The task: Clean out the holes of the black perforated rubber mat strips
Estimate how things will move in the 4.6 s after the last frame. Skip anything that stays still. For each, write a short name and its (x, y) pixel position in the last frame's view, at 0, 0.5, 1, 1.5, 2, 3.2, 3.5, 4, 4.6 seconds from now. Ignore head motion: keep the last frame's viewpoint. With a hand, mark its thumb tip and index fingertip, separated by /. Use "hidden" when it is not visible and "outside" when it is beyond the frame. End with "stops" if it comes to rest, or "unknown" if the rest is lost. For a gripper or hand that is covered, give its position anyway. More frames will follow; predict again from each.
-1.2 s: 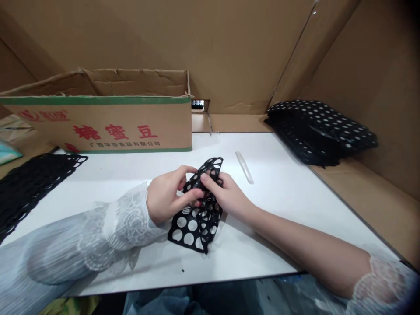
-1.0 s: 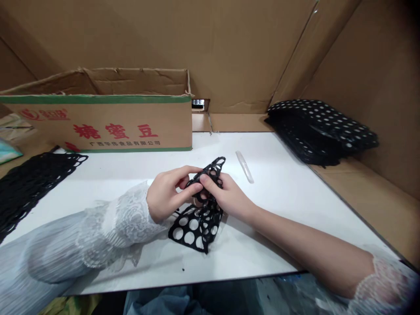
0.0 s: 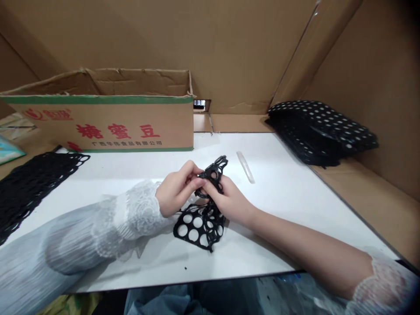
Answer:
black perforated rubber mat strip: (205, 206) (207, 199) (205, 202) (205, 204) (201, 206) (200, 211) (200, 213) stops
small black rubber cutouts: hidden (161, 143) (164, 144) (167, 144) (170, 144) (189, 162) (164, 133) (105, 67) hidden
left hand: (205, 182)/(203, 179) (165, 140)/(164, 149) (197, 170)/(197, 179) (190, 157)/(188, 165) (172, 146)/(176, 147) (187, 164)/(189, 163) (199, 175)/(201, 177) (98, 61)/(107, 65) (198, 174)/(200, 162)
right hand: (201, 181)/(201, 188) (207, 171)/(212, 182) (206, 172)/(204, 178) (207, 179)/(201, 178) (197, 183)/(201, 188) (201, 180)/(202, 183) (202, 181)/(202, 182) (204, 185)/(204, 183) (204, 187)/(199, 179)

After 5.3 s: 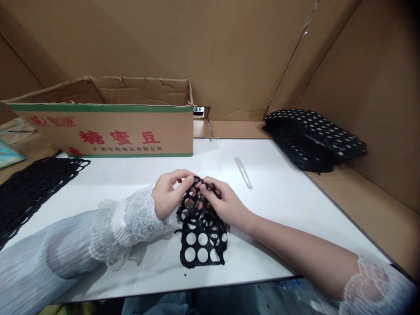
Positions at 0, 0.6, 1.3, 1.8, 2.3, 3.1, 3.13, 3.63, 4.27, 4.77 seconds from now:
left hand: (197, 180)/(201, 183) (153, 104)/(158, 104) (191, 178)/(195, 177) (130, 99)/(138, 107) (149, 110)/(141, 101) (199, 188)/(201, 184) (198, 187)/(201, 183) (201, 184)/(202, 181) (201, 179)/(199, 182) (198, 183)/(197, 184)
right hand: (201, 185)/(199, 194) (206, 177)/(201, 186) (201, 188)/(195, 189) (208, 182)/(205, 183) (201, 183)/(209, 180) (200, 185)/(199, 194) (200, 184)/(199, 194) (202, 183)/(206, 195) (201, 185)/(197, 194) (200, 186)/(201, 194)

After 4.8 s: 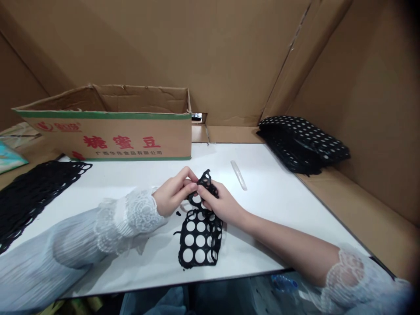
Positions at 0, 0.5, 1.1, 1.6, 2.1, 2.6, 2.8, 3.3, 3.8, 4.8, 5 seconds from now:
black perforated rubber mat strip: (201, 220) (201, 220) (207, 214) (180, 195) (89, 190) outside outside stops
black perforated rubber mat strip: (308, 134) (308, 134) (308, 134) (308, 134) (308, 134) (308, 134) (308, 134) (308, 134) (304, 130) (260, 72) (215, 122)
left hand: (196, 184)/(195, 186) (111, 63)/(107, 61) (195, 185)/(196, 186) (144, 162)/(154, 157) outside/(24, 171) outside outside (118, 139)/(120, 135) (189, 159)/(189, 157) (198, 166)/(185, 131) (186, 172)/(190, 151)
right hand: (198, 187)/(199, 194) (196, 192)/(198, 197) (195, 194)/(202, 179) (199, 185)/(200, 186) (173, 169)/(178, 164) (44, 153)/(47, 148) (33, 159)/(34, 153) (244, 139)/(244, 139) (328, 140)/(343, 146) (301, 52)/(294, 37) (321, 32)/(307, 26)

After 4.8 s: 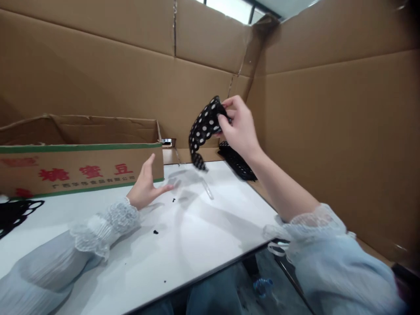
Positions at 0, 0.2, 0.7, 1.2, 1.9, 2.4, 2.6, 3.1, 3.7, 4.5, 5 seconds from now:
black perforated rubber mat strip: (203, 125) (180, 154) (152, 221) (158, 220) (184, 209) (179, 211) stops
white craft knife: (207, 187) (207, 187) (207, 187) (185, 187) (190, 184) (162, 199) (164, 198) (161, 199) (162, 199) (162, 200) (160, 205)
left hand: (171, 185)/(157, 157) (161, 190)/(163, 173) (117, 221)/(127, 212) (113, 222)/(119, 216) (148, 212)/(144, 210) (141, 203)/(134, 203) (139, 203)/(138, 203) (140, 202)/(136, 202) (140, 202)/(138, 202) (138, 203)/(135, 202) (142, 209)/(137, 210)
right hand: (223, 115)/(219, 106) (222, 116)/(219, 109) (208, 187)/(211, 185) (184, 186)/(179, 187) (181, 195)/(185, 189) (154, 198)/(157, 198) (155, 197)/(159, 196) (154, 198)/(159, 196) (154, 197)/(161, 196) (153, 199)/(158, 198) (152, 203)/(157, 201)

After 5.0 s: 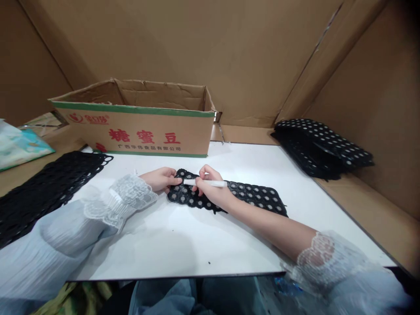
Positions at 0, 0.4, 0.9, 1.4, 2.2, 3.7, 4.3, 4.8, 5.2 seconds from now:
white craft knife: (205, 183) (204, 185) (204, 182) (204, 185) (201, 189) (197, 194) (202, 186) stops
left hand: (187, 182)/(181, 182) (184, 177)/(181, 181) (183, 175)/(178, 177) (183, 189)/(178, 184) (179, 184)/(179, 184) (179, 184)/(179, 184) (181, 182)/(178, 185) (179, 195)/(175, 191) (178, 191)/(173, 189)
right hand: (197, 179)/(202, 178) (195, 180)/(198, 181) (197, 179)/(201, 179) (196, 184)/(200, 182) (193, 185)/(196, 186) (192, 192)/(191, 190) (196, 185)/(198, 183) stops

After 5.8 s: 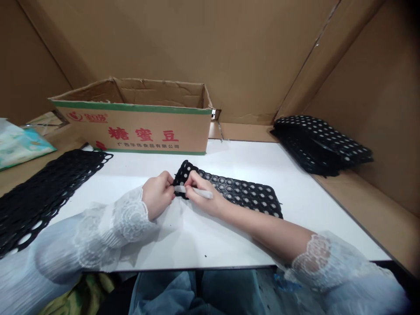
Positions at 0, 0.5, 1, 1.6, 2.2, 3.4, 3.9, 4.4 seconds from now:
white craft knife: (195, 192) (196, 187) (205, 183) (204, 190) (202, 186) (201, 189) (214, 172) (208, 175)
left hand: (172, 188)/(174, 186) (175, 188)/(174, 183) (182, 187)/(175, 189) (184, 190)/(180, 193) (184, 188)/(177, 190) (185, 182)/(185, 183) (187, 173)/(183, 176) (184, 171)/(182, 175)
right hand: (187, 189)/(187, 189) (190, 185)/(191, 185) (197, 182)/(199, 181) (196, 186)/(198, 182) (194, 184)/(197, 181) (195, 180)/(195, 177) (207, 169)/(212, 167) (202, 170)/(206, 170)

